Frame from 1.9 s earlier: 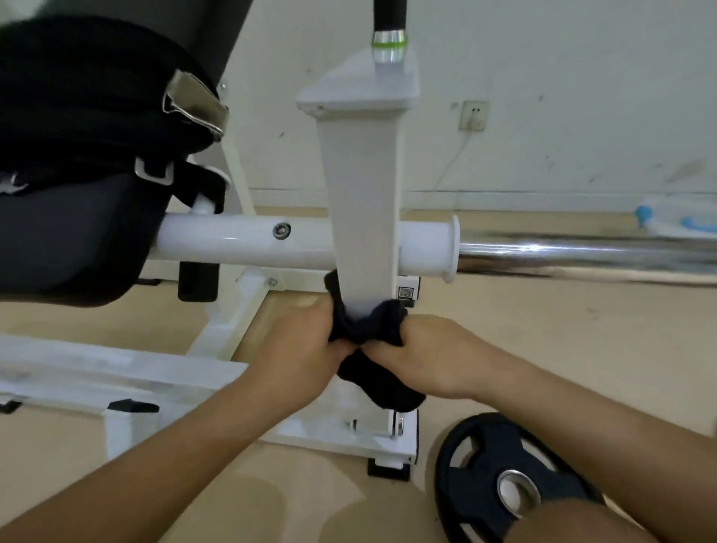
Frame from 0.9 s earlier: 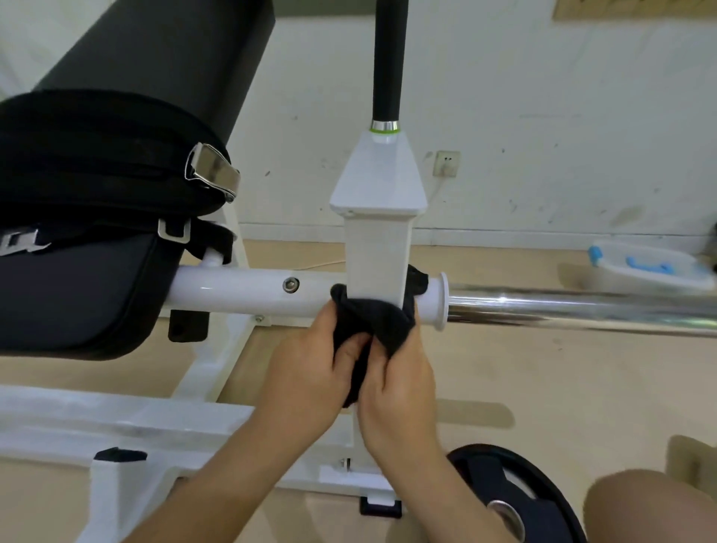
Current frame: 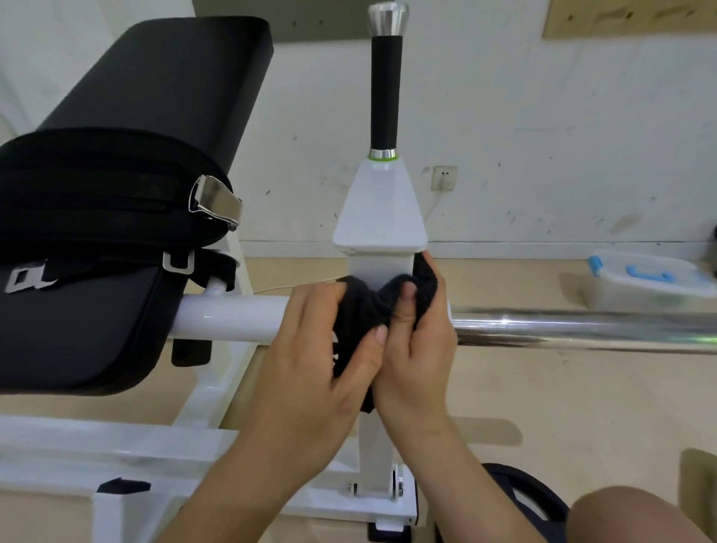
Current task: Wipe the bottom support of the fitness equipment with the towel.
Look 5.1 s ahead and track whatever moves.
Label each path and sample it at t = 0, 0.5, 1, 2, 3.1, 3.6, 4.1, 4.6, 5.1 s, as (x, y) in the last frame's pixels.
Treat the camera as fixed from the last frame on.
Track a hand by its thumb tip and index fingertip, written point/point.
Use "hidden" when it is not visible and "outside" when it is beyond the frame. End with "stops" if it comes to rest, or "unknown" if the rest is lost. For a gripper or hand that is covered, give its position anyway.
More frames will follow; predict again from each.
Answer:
black towel: (370, 313) (359, 299) (390, 291) (409, 326) (414, 222) (434, 253) (401, 184) (415, 243) (406, 247)
left hand: (385, 324)/(372, 297) (344, 287)/(374, 283) (373, 316)/(379, 296) (432, 235)/(438, 205) (453, 230)/(452, 180) (353, 227)/(364, 215) (449, 198)/(409, 180) (393, 208)/(406, 176) (311, 275)/(357, 285)
right hand: (407, 278)/(407, 249) (375, 260)/(403, 222) (401, 254)/(415, 214) (404, 318)/(415, 280) (352, 161)/(355, 189) (380, 183)/(361, 190) (385, 151)/(377, 156) (395, 177)/(419, 213) (318, 248)/(319, 214)

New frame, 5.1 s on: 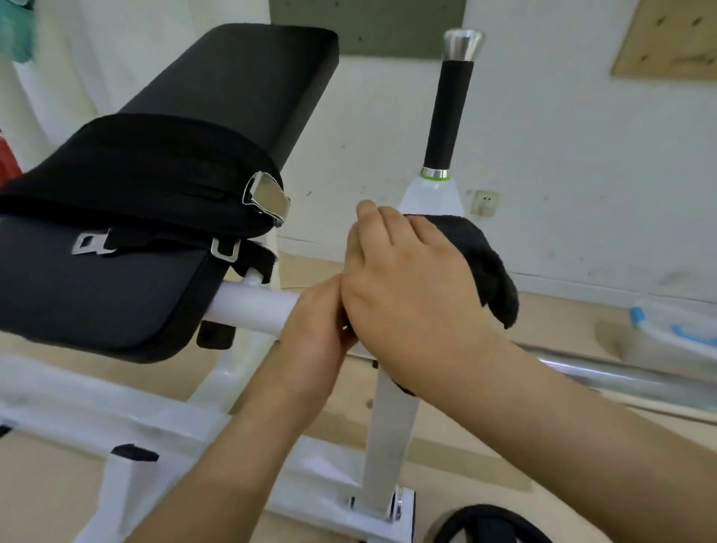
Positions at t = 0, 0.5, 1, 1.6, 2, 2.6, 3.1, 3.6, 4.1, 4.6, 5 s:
black towel: (454, 269) (401, 301) (398, 332) (344, 344) (325, 325) (279, 334) (258, 336) (278, 343) (284, 356) (309, 359) (327, 362)
left hand: (354, 282)/(402, 299) (386, 278)/(407, 256) (390, 300)/(385, 333) (362, 329)/(370, 292) (329, 283)/(309, 305) (254, 370)/(251, 330) (266, 361)/(250, 314) (266, 371)/(257, 359) (230, 370)/(246, 348) (268, 353)/(281, 281) (314, 347)/(340, 299)
right hand: (368, 257)/(370, 223) (433, 304)/(417, 272) (413, 347)/(413, 323) (370, 466)/(374, 374) (318, 338)/(337, 283) (294, 321)/(305, 302) (237, 291)/(277, 282) (241, 319)/(279, 266) (257, 332)/(280, 285) (275, 327)/(288, 291) (317, 346)/(328, 291)

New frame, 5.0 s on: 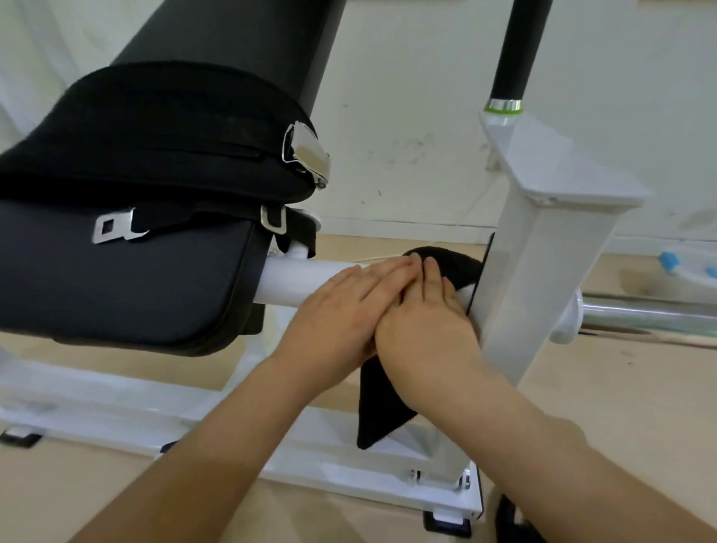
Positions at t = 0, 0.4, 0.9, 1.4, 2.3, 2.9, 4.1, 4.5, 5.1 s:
black towel: (406, 336) (404, 348) (428, 355) (535, 535) (536, 313) (571, 297) (597, 298) hidden hidden
left hand: (390, 321)/(412, 265) (391, 347)/(366, 266) (456, 279)/(449, 293) (507, 405)/(532, 410) (579, 390)/(532, 375) (603, 318)/(577, 268) (614, 277)/(601, 282) unknown
right hand: (391, 320)/(394, 257) (364, 295)/(369, 230) (534, 367)/(503, 353) (514, 453)/(478, 392) (498, 264)/(497, 285) (520, 296)/(517, 307) unknown

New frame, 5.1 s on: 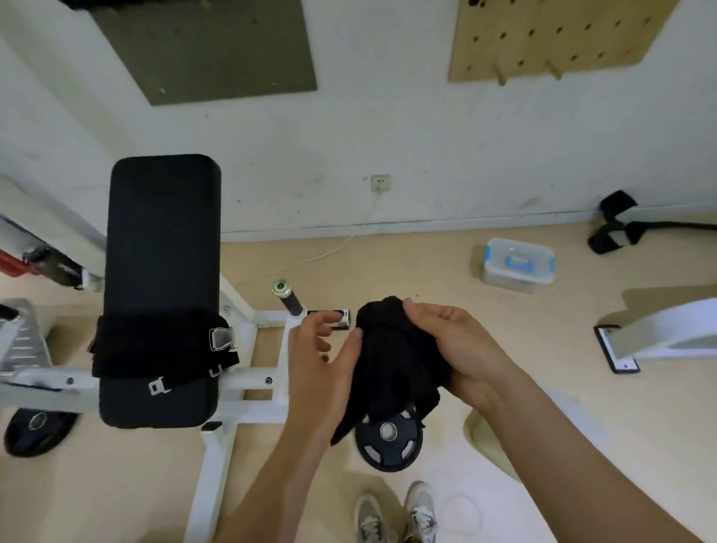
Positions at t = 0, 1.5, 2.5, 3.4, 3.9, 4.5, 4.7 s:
black towel: (390, 364) (457, 129) (326, 153) (310, 283) (319, 300) (329, 316) (338, 317)
left hand: (358, 326)/(350, 316) (441, 113)/(452, 117) (307, 181)/(314, 181) (328, 302)/(340, 301) (318, 313)/(316, 309) (323, 308)/(319, 324) (339, 312)/(331, 325)
right hand: (402, 302)/(382, 317) (498, 111)/(496, 119) (309, 109)/(305, 120) (292, 263)/(289, 273) (298, 277)/(298, 277) (322, 307)/(312, 312) (332, 308)/(326, 312)

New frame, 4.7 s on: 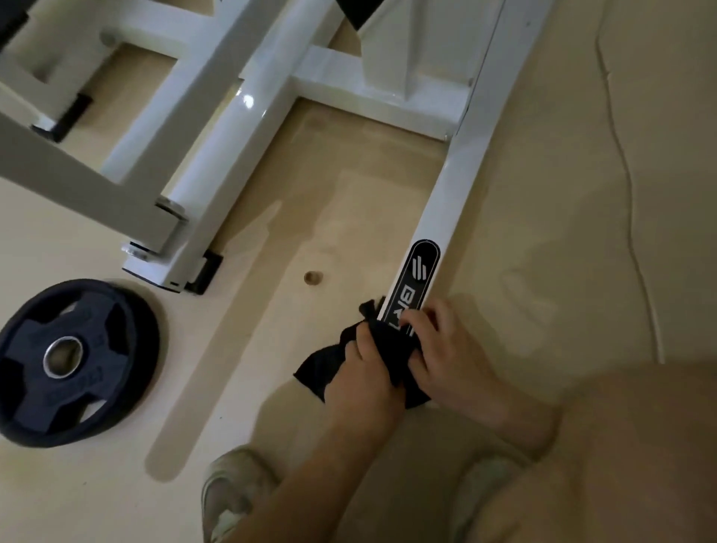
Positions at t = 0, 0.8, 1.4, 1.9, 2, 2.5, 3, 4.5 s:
black towel: (372, 356) (434, 257) (444, 204) (443, 179) (458, 144) (450, 163) (418, 244) (243, 224)
left hand: (396, 365)/(362, 323) (426, 253)/(430, 189) (446, 206)/(454, 189) (431, 212)/(453, 158) (457, 177)/(463, 129) (433, 189)/(463, 124) (400, 281)/(432, 204) (184, 237)/(188, 228)
right hand: (414, 349)/(402, 321) (439, 211)/(441, 227) (434, 164)/(476, 158) (453, 148)/(491, 145) (470, 113)/(510, 113) (459, 141)/(484, 139) (418, 224)/(458, 216) (207, 181)/(213, 191)

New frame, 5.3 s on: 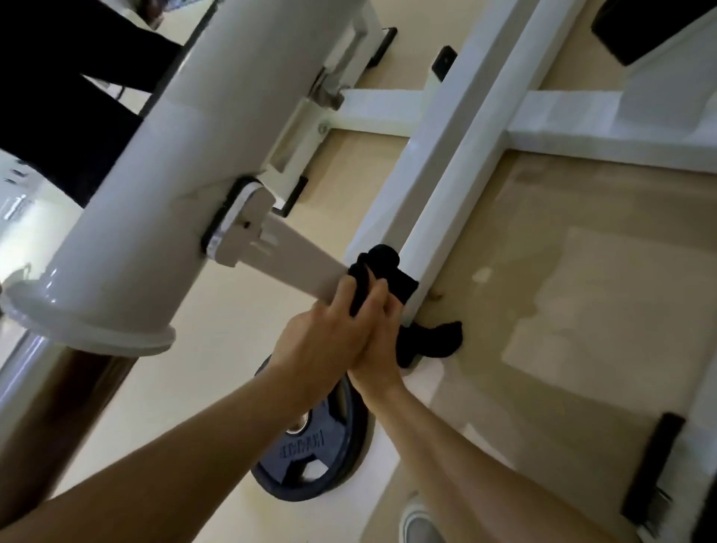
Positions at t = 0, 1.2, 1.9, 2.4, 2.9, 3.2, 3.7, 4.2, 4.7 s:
black towel: (392, 300) (424, 299) (427, 288) (422, 228) (420, 231) (409, 244) (480, 106) (485, 137) (447, 236)
left hand: (340, 333)/(368, 280) (391, 342)/(400, 295) (403, 331)/(415, 291) (374, 303)/(373, 245) (388, 228)/(394, 203) (387, 258)/(386, 218) (459, 136)/(443, 88) (477, 169)/(481, 99) (445, 289)/(443, 238)
right hand: (338, 316)/(361, 287) (417, 295)/(409, 271) (408, 302)/(400, 293) (390, 225)/(383, 230) (395, 230)/(390, 207) (399, 250)/(398, 208) (470, 147)/(476, 101) (479, 159)/(492, 105) (439, 262)/(450, 223)

